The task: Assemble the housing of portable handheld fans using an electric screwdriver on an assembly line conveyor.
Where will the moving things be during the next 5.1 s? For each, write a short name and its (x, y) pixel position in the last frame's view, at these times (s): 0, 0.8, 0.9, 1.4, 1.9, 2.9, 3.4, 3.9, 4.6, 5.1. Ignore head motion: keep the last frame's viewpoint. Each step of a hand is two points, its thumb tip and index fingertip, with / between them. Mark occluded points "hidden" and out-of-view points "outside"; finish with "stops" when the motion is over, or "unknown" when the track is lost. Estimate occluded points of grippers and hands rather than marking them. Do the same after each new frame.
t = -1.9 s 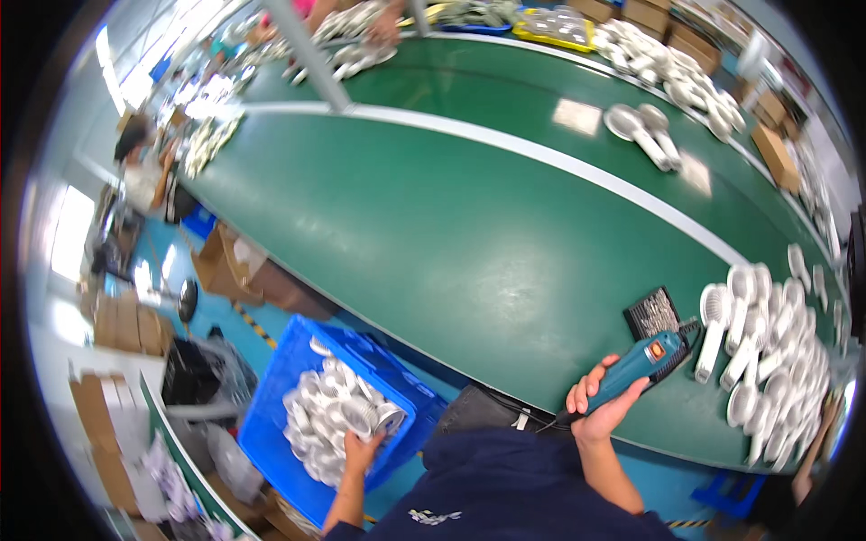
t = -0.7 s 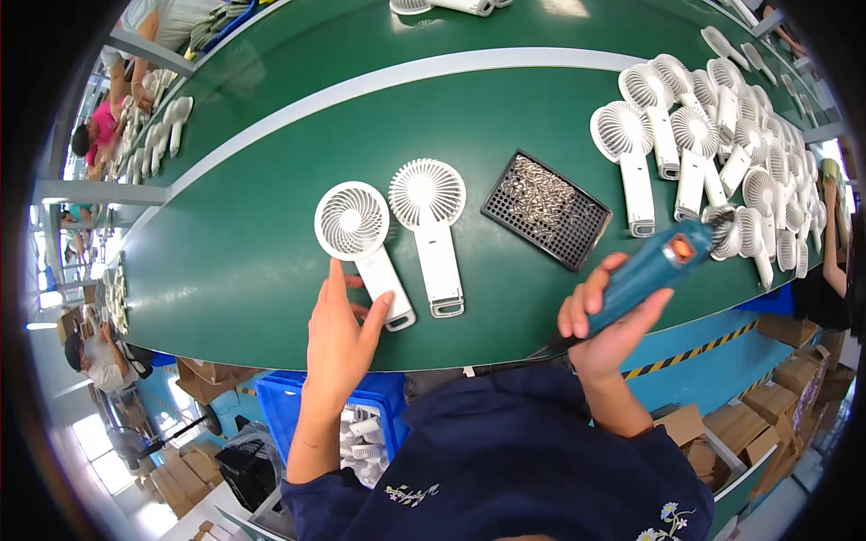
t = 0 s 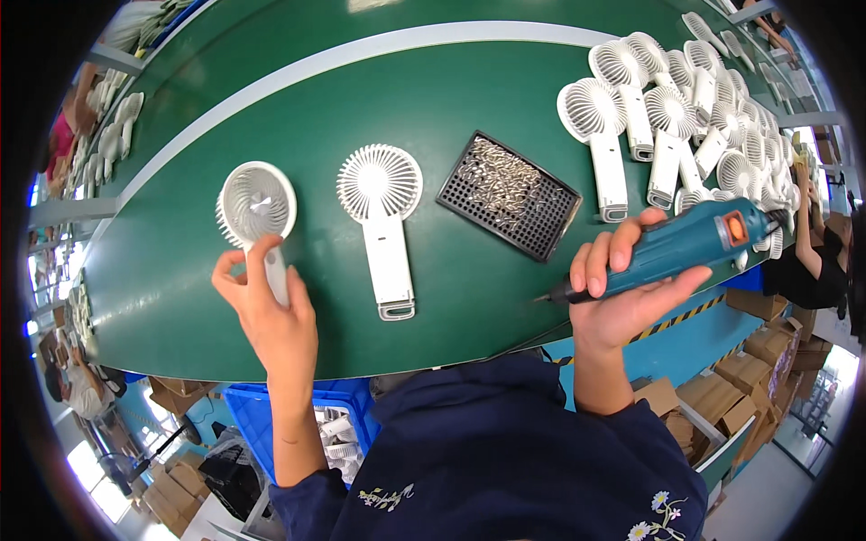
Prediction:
teal electric screwdriver: (670, 249) (700, 194) (699, 193) (692, 239) (693, 232) (647, 245) (701, 264) (690, 200) (691, 232) (660, 291)
white handheld fan: (383, 219) (399, 214) (403, 216) (406, 203) stops
white handheld fan: (262, 227) (337, 245) (341, 253) (348, 261) stops
left hand: (285, 280)/(272, 241) (452, 306)/(441, 230) (462, 302)/(444, 225) (503, 278)/(503, 253) (494, 287)/(492, 265) (488, 264)/(493, 244) (490, 261)/(490, 246) (490, 260)/(490, 240) (496, 273)/(494, 261) (487, 275)/(484, 260)
right hand: (711, 274)/(638, 204) (742, 283)/(674, 128) (747, 279)/(680, 127) (770, 305)/(720, 173) (771, 265)/(712, 153) (667, 348)/(590, 194) (752, 366)/(719, 182) (728, 295)/(660, 134) (767, 292)/(686, 147) (639, 405)/(601, 216)

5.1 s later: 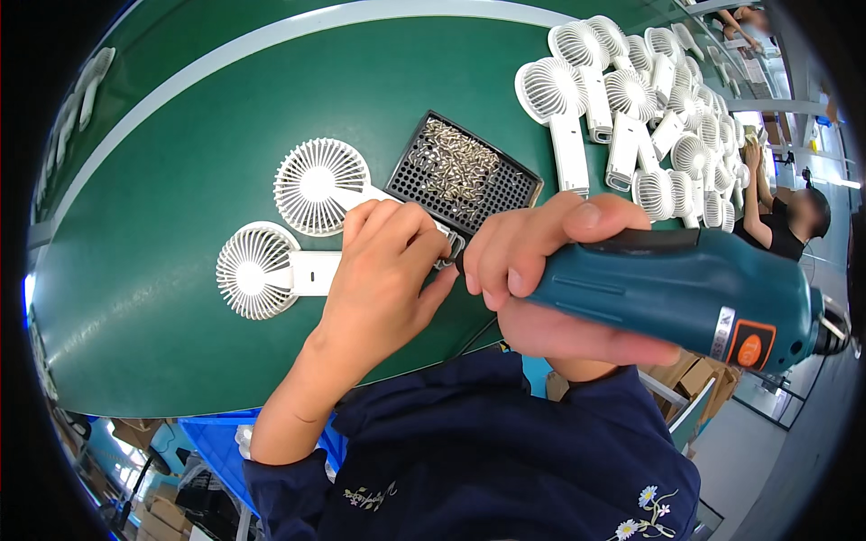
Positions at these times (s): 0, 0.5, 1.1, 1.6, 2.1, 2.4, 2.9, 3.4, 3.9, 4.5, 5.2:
teal electric screwdriver: (663, 291) (626, 356) (683, 171) (709, 228) (687, 260) (679, 294) (651, 322) (636, 319) (689, 168) (709, 253) (658, 354)
white handheld fan: (286, 272) (286, 272) (286, 272) (331, 284) (321, 293) (320, 293) (315, 294) (315, 293) (324, 292) (329, 314) (310, 325)
left hand: (443, 271)/(440, 256) (439, 266)/(437, 255) (413, 297)/(429, 215) (477, 274)/(490, 232) (453, 302)/(450, 292) (443, 310)/(441, 298) (430, 295)/(429, 272) (429, 294)/(425, 271) (431, 289)/(425, 271) (467, 290)/(468, 251) (433, 301)/(428, 287)
right hand: (640, 403)/(602, 211) (567, 367)/(546, 261) (728, 237)/(662, 110) (775, 289)/(733, 162) (743, 310)/(677, 184) (722, 361)/(635, 244) (663, 403)/(576, 255) (696, 375)/(661, 223) (723, 236)/(659, 107) (765, 310)/(743, 181) (676, 406)/(548, 287)

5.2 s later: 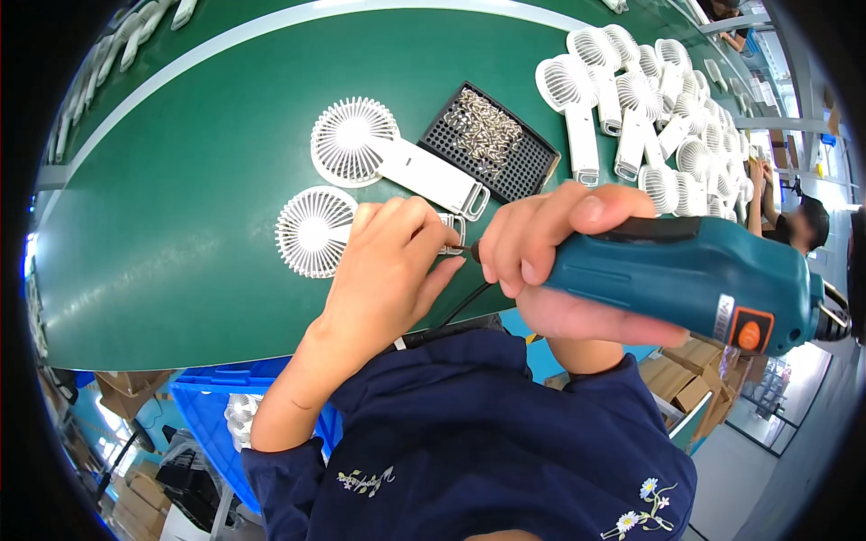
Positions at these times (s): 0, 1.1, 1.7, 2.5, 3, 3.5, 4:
teal electric screwdriver: (670, 273) (659, 219) (599, 202) (592, 215) (593, 217) (588, 208) (582, 206)
white handheld fan: (390, 156) (398, 149) (331, 106) outside stops
white handheld fan: (341, 234) (339, 193) (174, 113) outside stops
bunch of white handheld fans: hidden hidden outside outside outside outside (173, 35)
left hand: (448, 262)/(446, 245) (453, 271)/(464, 195) (322, 187)/(284, 147) outside (229, 11)/(199, 9) (213, 22)/(197, 17) (189, 73)/(176, 58)
right hand: (691, 344)/(568, 200) (690, 260)/(633, 175) (628, 218)/(564, 178) (618, 233)/(566, 191) (621, 238)/(562, 194) (616, 229)/(557, 190) (602, 215)/(556, 182)

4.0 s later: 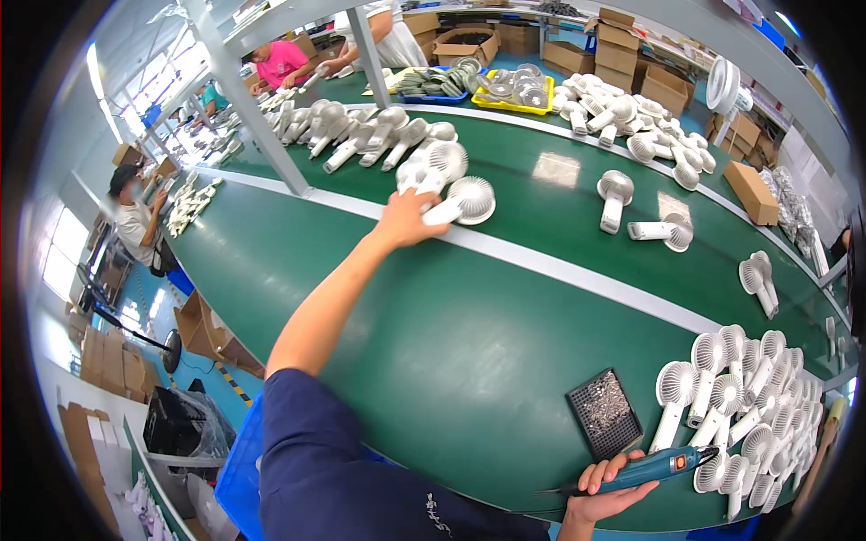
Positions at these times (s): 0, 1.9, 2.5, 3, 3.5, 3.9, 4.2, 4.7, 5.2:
teal electric screwdriver: (647, 469) (518, 307) (544, 327) (551, 324) (543, 323) (545, 325) (556, 335) (551, 324) (541, 324)
bunch of white handheld fans: (444, 187) (432, 298) stops
bunch of white handheld fans: hidden (394, 135) (406, 137) (379, 149) (319, 250) (334, 240) stops
bunch of white handheld fans: hidden hidden hidden hidden (384, 148) (384, 148) (426, 139) (408, 151) (307, 240)
left hand: (444, 230)/(437, 205) (377, 295)/(357, 277) (429, 151)/(400, 142) (369, 184)/(357, 177) (327, 295)/(310, 264) (349, 178)/(334, 151) (419, 159)/(401, 147) (394, 176)/(388, 164) (298, 271)/(293, 250)
right hand: (657, 479)/(638, 449) (487, 306)/(499, 306) (521, 327)/(529, 321) (533, 318)/(537, 313) (528, 315)/(531, 310) (521, 323)/(528, 317) (531, 337)/(539, 330) (529, 320)/(535, 316) (524, 316)/(529, 311)

